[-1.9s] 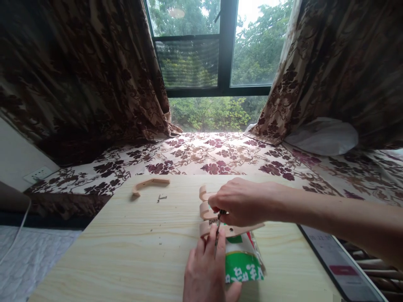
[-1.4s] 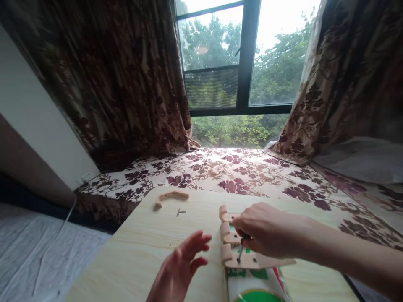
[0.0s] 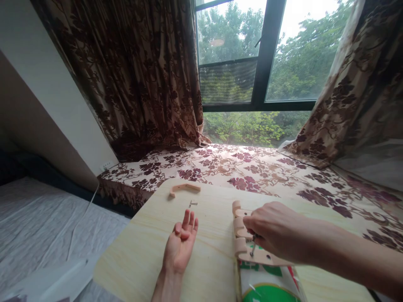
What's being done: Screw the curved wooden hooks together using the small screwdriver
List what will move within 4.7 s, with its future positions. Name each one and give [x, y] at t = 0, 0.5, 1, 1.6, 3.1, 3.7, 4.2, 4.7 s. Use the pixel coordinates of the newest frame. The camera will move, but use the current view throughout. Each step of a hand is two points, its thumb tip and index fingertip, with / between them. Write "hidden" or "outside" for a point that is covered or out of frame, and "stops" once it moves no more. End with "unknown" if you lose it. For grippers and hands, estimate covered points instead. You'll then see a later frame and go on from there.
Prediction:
left hand: [186, 227]/[178, 230] [185, 228]/[176, 236] [183, 227]/[174, 236] [184, 227]/[174, 235] [187, 236]/[182, 210] [186, 236]/[179, 209] [178, 229]/[167, 206] [203, 240]/[205, 221]

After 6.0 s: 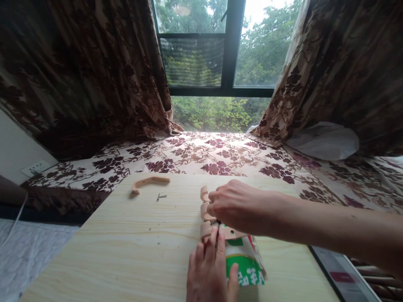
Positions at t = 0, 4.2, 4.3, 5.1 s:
small black-handled screwdriver: [219, 221] [224, 198] stops
left hand: [224, 261]/[221, 233] [205, 234]/[221, 214] [205, 234]/[221, 214] unknown
right hand: [221, 212]/[220, 217] [218, 192]/[222, 193] [221, 194]/[222, 196] [220, 195]/[222, 198]

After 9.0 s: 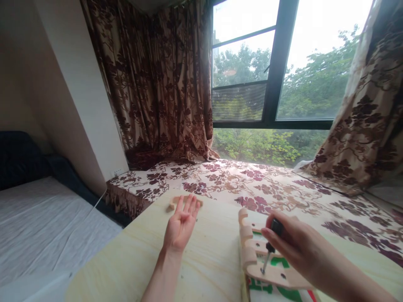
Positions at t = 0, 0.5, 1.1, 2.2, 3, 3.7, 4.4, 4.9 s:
left hand: [189, 215]/[182, 196] [191, 219]/[184, 196] [192, 221]/[187, 196] [188, 211]/[181, 219] [178, 202]/[184, 200] unknown

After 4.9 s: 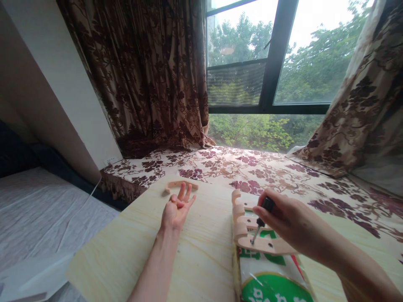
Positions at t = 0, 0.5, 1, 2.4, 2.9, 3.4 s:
small black-handled screwdriver: [262, 217] [261, 218] [259, 220] [265, 239] [261, 237] hidden
left hand: [180, 193]/[174, 198] [154, 195]/[144, 172] [249, 260]/[261, 245] [260, 297]/[252, 258] unknown
right hand: [255, 208]/[266, 216] [253, 208]/[262, 216] [268, 222]/[259, 218] [274, 242]/[273, 249] [266, 238]/[271, 247] [258, 245]/[261, 250]

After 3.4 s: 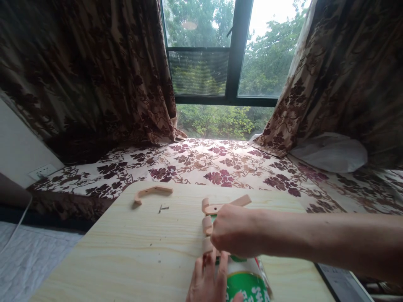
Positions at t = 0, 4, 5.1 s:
left hand: [226, 283]/[223, 255] [221, 265]/[226, 250] [149, 248]/[143, 220]
right hand: [230, 246]/[232, 250] [226, 242]/[224, 241] [232, 239]/[229, 242]

